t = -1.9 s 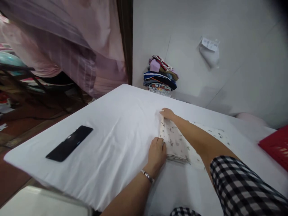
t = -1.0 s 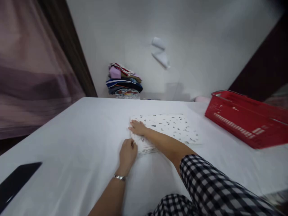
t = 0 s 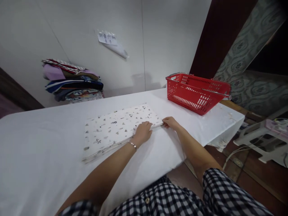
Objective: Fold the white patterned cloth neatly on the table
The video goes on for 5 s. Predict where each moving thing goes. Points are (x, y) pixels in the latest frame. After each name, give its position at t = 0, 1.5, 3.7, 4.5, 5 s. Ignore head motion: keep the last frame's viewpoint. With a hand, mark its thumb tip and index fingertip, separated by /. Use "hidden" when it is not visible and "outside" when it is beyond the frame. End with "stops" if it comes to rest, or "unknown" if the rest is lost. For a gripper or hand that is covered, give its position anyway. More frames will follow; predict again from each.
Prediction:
left hand: (151, 130)/(153, 126) (161, 122)/(160, 124) (102, 130)/(97, 125) (105, 121)/(98, 118) (105, 121)/(99, 118)
right hand: (163, 121)/(161, 122) (162, 122)/(161, 120) (135, 111)/(136, 106) (114, 118)/(114, 113) (129, 112)/(131, 108)

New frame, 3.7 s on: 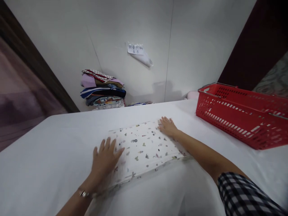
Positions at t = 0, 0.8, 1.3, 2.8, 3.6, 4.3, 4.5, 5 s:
white patterned cloth: (142, 149) (142, 149) (142, 149) (142, 149) (142, 149) (147, 148) stops
left hand: (122, 150)/(117, 141) (125, 136)/(119, 130) (126, 136)/(119, 130) (125, 162)/(124, 153) (128, 185)/(130, 170) stops
right hand: (158, 127)/(159, 121) (135, 135)/(135, 127) (151, 128)/(153, 121) (173, 148)/(171, 140) (174, 164)/(169, 153) (191, 148)/(195, 152) (191, 148)/(195, 150) (196, 147)/(198, 150)

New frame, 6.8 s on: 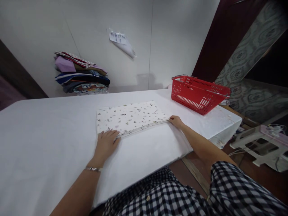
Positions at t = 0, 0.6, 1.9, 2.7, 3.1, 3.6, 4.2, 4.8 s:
left hand: (118, 138)/(120, 133) (118, 138)/(119, 133) (106, 135)/(108, 136) (95, 136)/(97, 140) (101, 147)/(100, 151) (102, 148)/(99, 148) (99, 148)/(99, 149) (98, 147)/(99, 150)
right hand: (169, 120)/(169, 120) (171, 119)/(169, 119) (169, 120)/(170, 121) (147, 127)/(146, 121) (111, 138)/(109, 139) (106, 140)/(105, 144) stops

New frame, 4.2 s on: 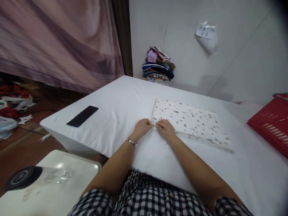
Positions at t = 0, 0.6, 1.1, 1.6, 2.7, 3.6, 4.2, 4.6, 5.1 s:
white patterned cloth: (188, 122) (188, 123) (188, 122) (187, 122) (185, 119) (188, 120) (186, 117) stops
left hand: (151, 126)/(151, 127) (150, 125)/(150, 127) (150, 124)/(151, 127) (152, 126)/(150, 128) (151, 124)/(153, 125) (164, 126)/(164, 128) (169, 116)/(168, 111) (167, 118)/(166, 112) (170, 104)/(166, 100)
right hand: (157, 126)/(155, 125) (157, 124)/(156, 126) (155, 126)/(155, 126) (156, 124)/(156, 125) (197, 138)/(192, 133) (175, 128)/(172, 130) (176, 132)/(172, 129) (202, 112)/(204, 109) (202, 115)/(205, 111)

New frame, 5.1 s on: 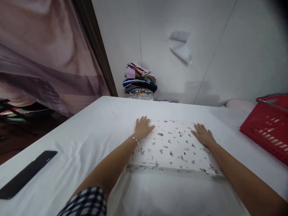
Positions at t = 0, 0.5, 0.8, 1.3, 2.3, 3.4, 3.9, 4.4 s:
white patterned cloth: (172, 145) (172, 145) (172, 145) (172, 145) (172, 145) (172, 145) (172, 145) (173, 151)
right hand: (192, 131)/(194, 125) (180, 128)/(181, 121) (160, 128)/(160, 121) (151, 128)/(152, 121) (182, 128)/(184, 122) (190, 136)/(191, 130) (172, 142)/(173, 133) (157, 149)/(156, 142)

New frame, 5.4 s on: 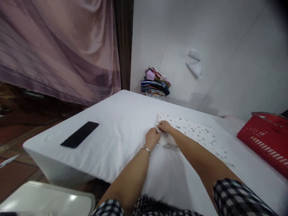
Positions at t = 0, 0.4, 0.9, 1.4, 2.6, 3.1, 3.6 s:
left hand: (158, 133)/(158, 134) (159, 133)/(157, 131) (159, 133)/(157, 132) (160, 132)/(158, 135) (160, 143)/(161, 140) (160, 141)/(162, 141) (160, 144)/(162, 140)
right hand: (157, 126)/(159, 130) (158, 126)/(158, 130) (167, 131)/(163, 129) (169, 143)/(166, 142) (166, 145)/(163, 143) stops

